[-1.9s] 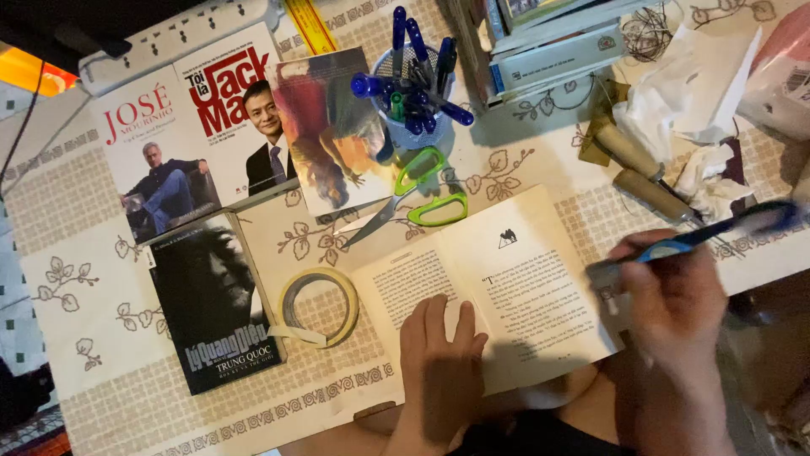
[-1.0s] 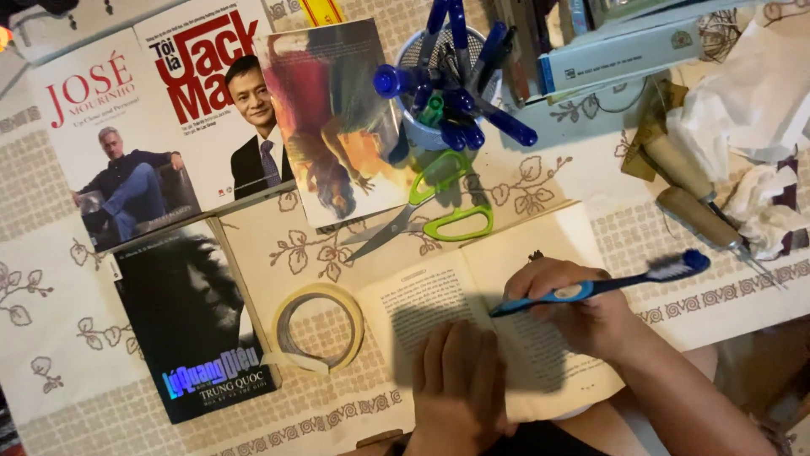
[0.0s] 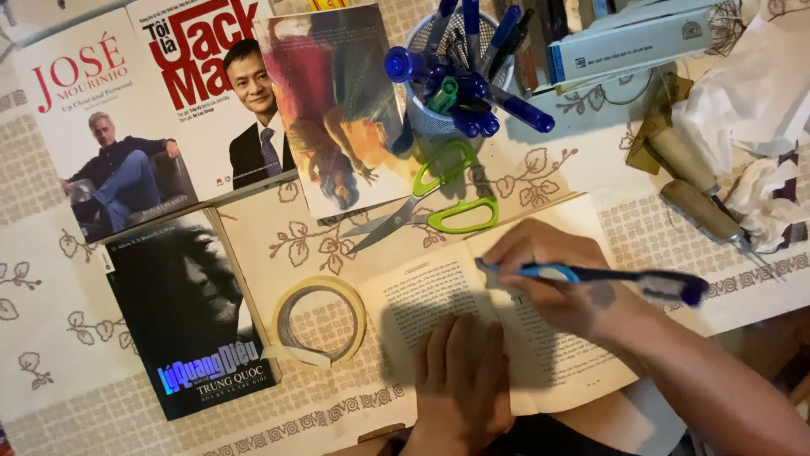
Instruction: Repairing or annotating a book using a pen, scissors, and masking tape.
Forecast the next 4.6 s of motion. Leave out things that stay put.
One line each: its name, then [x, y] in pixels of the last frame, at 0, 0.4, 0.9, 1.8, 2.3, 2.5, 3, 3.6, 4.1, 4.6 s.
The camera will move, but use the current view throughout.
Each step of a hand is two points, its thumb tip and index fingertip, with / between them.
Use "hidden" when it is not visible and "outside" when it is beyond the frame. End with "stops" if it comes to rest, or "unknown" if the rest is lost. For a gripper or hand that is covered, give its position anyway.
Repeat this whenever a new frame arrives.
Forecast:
blue toothbrush: [595, 275] [602, 326] [595, 318] [583, 303] [599, 350] [572, 302] [603, 350] [628, 386] [574, 301] [618, 275]
left hand: [498, 359]/[496, 328] [495, 372]/[497, 332] [505, 375]/[497, 335] [502, 362]/[498, 333] [513, 387]/[496, 335] [503, 370]/[498, 336] [498, 366]/[498, 340] [502, 376]/[500, 345] [509, 377]/[503, 338] [509, 368]/[505, 341]
right hand: [562, 277]/[496, 283] [525, 326]/[513, 334] [526, 303]/[504, 315] [535, 325]/[499, 305] [530, 335]/[512, 346] [538, 329]/[492, 299] [532, 321]/[517, 348] [563, 372]/[528, 369] [554, 337]/[524, 305] [520, 295]/[529, 294]

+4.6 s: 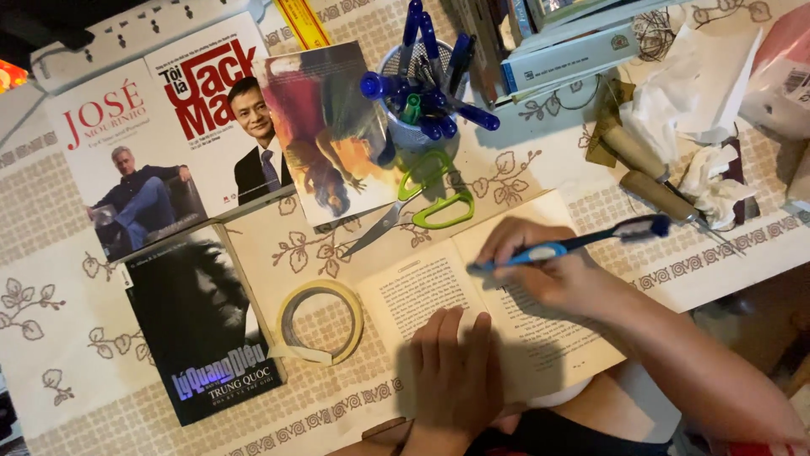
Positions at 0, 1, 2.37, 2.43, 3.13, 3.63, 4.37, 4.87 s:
blue toothbrush: [572, 244] [524, 216] [586, 307] [579, 308] [550, 274] [610, 345] [550, 286] [528, 297]
left hand: [491, 341]/[485, 317] [484, 338]/[479, 311] [484, 347]/[482, 317] [486, 344]/[480, 316] [484, 351]/[478, 322] [581, 316]/[574, 309] [581, 339]/[575, 334] unknown
right hand: [493, 271]/[500, 269] [477, 260]/[482, 259] [504, 298]/[503, 304] [501, 295]/[500, 302] [478, 250]/[471, 248] [520, 309]/[517, 313] [477, 263]/[512, 297] [472, 263]/[473, 265]

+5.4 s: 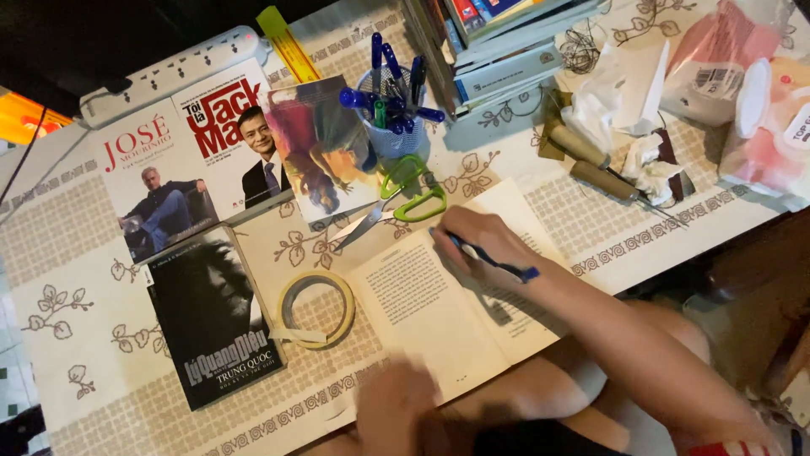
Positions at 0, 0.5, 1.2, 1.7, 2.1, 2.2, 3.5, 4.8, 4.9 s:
blue toothbrush: [485, 257] [550, 262] [522, 281] [504, 318] [482, 287] [472, 285] [528, 266] [556, 242] [571, 278]
left hand: [407, 348]/[411, 352] [436, 258]/[418, 237] [435, 256]/[424, 235] [425, 254]/[421, 237] stops
right hand: [439, 236]/[444, 244] [474, 247]/[475, 257] [455, 259]/[465, 269] [450, 278]/[458, 282] [467, 288]/[469, 290] [467, 285]/[467, 287] [461, 244]/[460, 254] [483, 258]/[484, 254] [503, 295]/[502, 291]

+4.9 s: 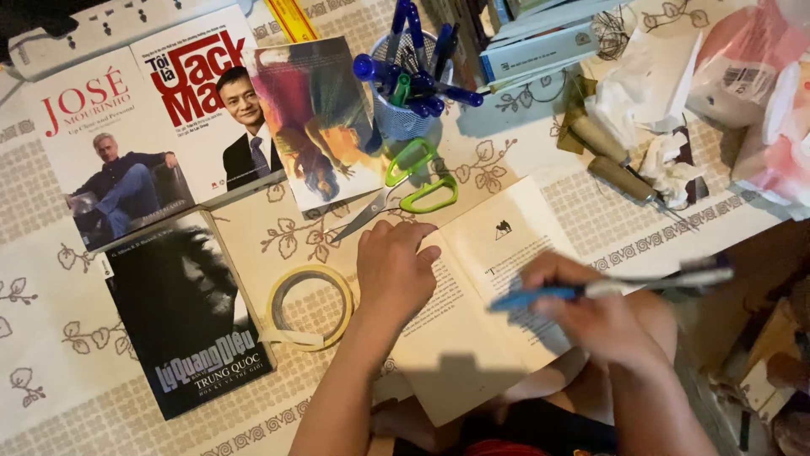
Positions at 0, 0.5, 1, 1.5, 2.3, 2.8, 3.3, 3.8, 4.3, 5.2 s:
blue toothbrush: [607, 288] [617, 338] [574, 279] [546, 247] [516, 200] [531, 209] [513, 216] [510, 177] [510, 204] [517, 174]
open paperback book: [481, 301] [481, 301] [481, 301] [481, 301] [474, 291] [473, 285] stops
left hand: [433, 250]/[432, 231] [554, 390]/[583, 343] [565, 361]/[528, 310] [541, 337]/[505, 301] [498, 299]/[497, 291] [498, 316]/[493, 289] [503, 316]/[495, 292] [491, 307]/[489, 281] [497, 328]/[503, 293] [511, 338]/[514, 302]
right hand: [531, 303]/[526, 296] [539, 363]/[538, 354] [585, 307]/[564, 296] [561, 249]/[561, 247] [532, 195]/[518, 202] [542, 214]/[533, 214] [521, 214]/[512, 211] [512, 179]/[510, 176] [530, 191]/[503, 191] [508, 163]/[508, 166]

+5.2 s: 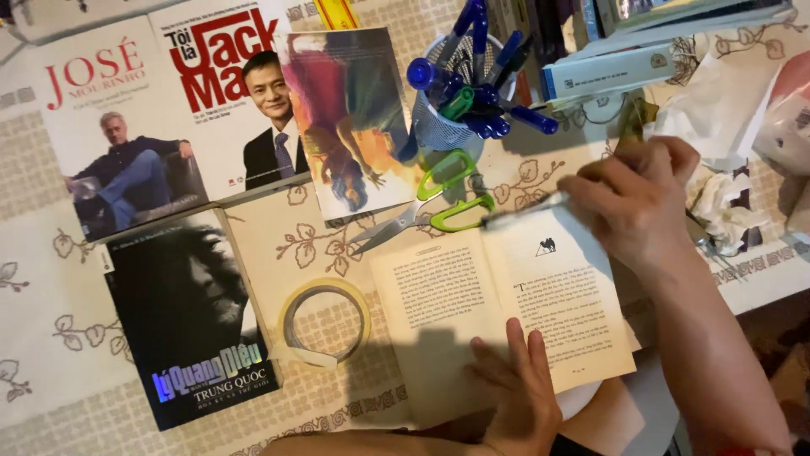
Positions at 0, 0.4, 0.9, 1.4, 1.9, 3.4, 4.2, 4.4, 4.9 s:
blue toothbrush: [561, 200] [559, 185] [550, 179] stops
open paperback book: [502, 312] [502, 312] [502, 312] [502, 312] [502, 312] [498, 308] [519, 317] stops
strip of masking tape: [305, 356] [305, 356] [305, 356] [258, 385] [519, 421] [591, 360] [617, 336] [568, 327] [530, 332]
left hand: [529, 372]/[536, 333] [525, 365]/[532, 327] [388, 371]/[369, 352] [274, 378]/[278, 377] [496, 417]/[508, 402] [486, 293]/[478, 265] [508, 349]/[522, 322] [501, 355]/[518, 326] [503, 368]/[510, 330]
right hand: [554, 187]/[556, 192] [582, 195]/[564, 167] [590, 171]/[574, 158] [652, 287]/[631, 279] [550, 449]/[546, 401] [591, 355]/[588, 343] [630, 340]/[624, 326] [585, 340]/[586, 332] [550, 338]/[548, 341]

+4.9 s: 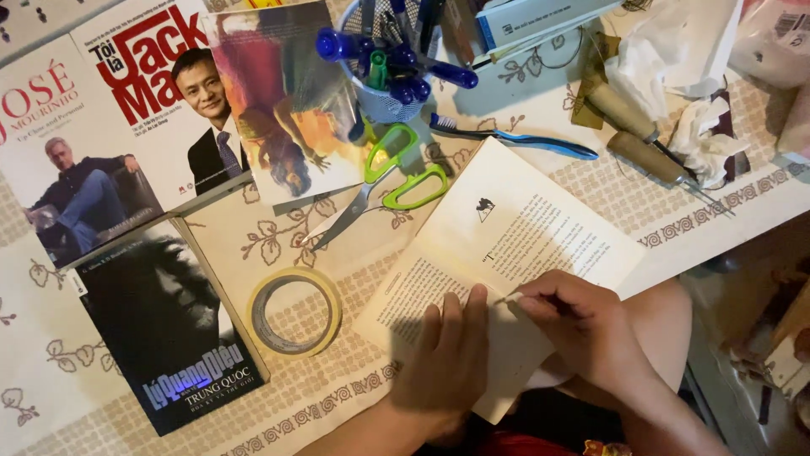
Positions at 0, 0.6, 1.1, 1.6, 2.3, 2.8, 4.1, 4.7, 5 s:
strip of masking tape: [509, 299] [493, 293] [488, 286] [480, 286] stops
left hand: [474, 340]/[480, 300] [478, 335]/[475, 308] [475, 322]/[476, 294] [476, 313]/[474, 290] [472, 317]/[473, 288] [472, 318]/[476, 293] [469, 320]/[470, 285] [472, 324]/[474, 287] [472, 320]/[478, 291]
right hand: [523, 303]/[521, 306] [513, 292]/[508, 263] [504, 290]/[508, 258] [495, 287]/[501, 256] [497, 287]/[502, 253] [502, 288]/[505, 254] [500, 286]/[505, 253] [499, 287]/[503, 252] [505, 286]/[508, 254]

